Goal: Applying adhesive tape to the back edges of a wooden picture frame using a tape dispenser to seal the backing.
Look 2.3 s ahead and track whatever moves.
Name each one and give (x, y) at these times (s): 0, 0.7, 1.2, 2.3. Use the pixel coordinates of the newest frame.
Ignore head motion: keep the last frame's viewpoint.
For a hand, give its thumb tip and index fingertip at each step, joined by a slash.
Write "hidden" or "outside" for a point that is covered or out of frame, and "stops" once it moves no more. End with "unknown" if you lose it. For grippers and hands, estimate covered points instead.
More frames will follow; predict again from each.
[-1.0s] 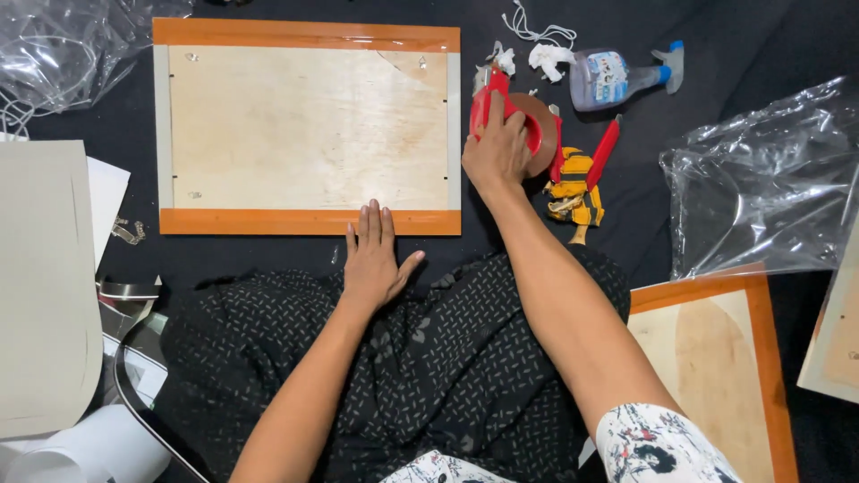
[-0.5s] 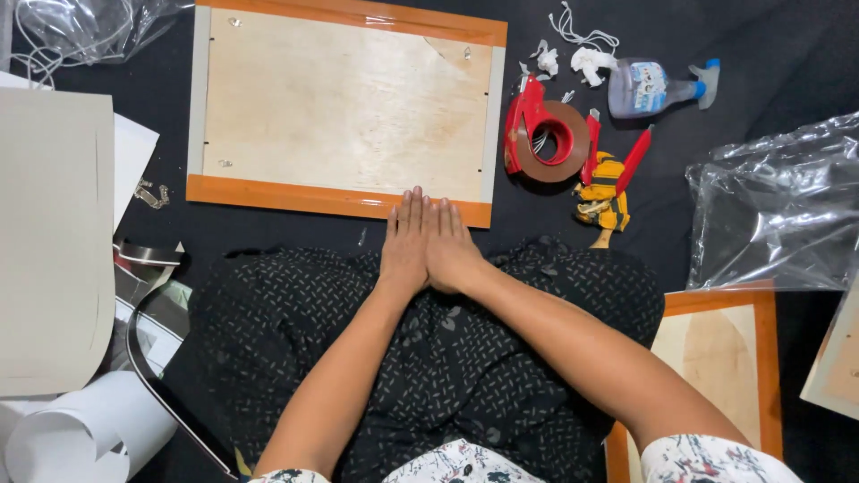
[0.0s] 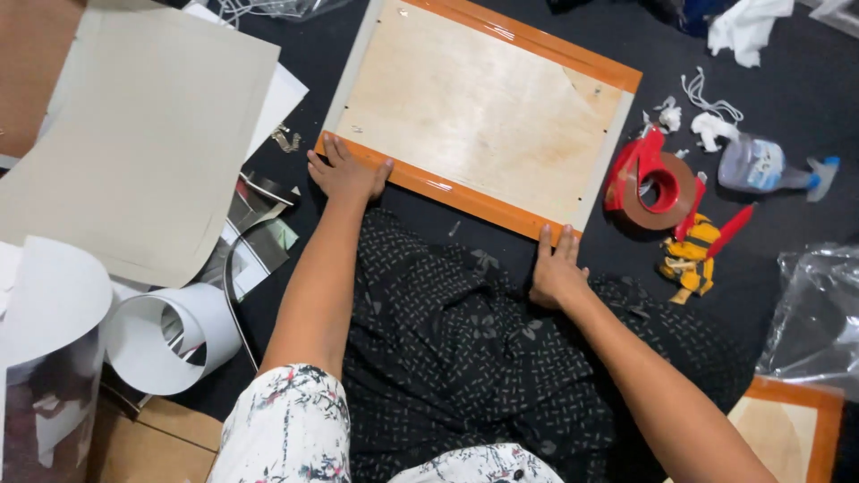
left hand: (393, 167)/(338, 144) (334, 141)/(316, 146) (323, 136)/(315, 144) (368, 157)/(315, 145)
right hand: (535, 301)/(546, 231) (389, 212)/(411, 178) (501, 269)/(547, 242) (470, 243)/(503, 208)

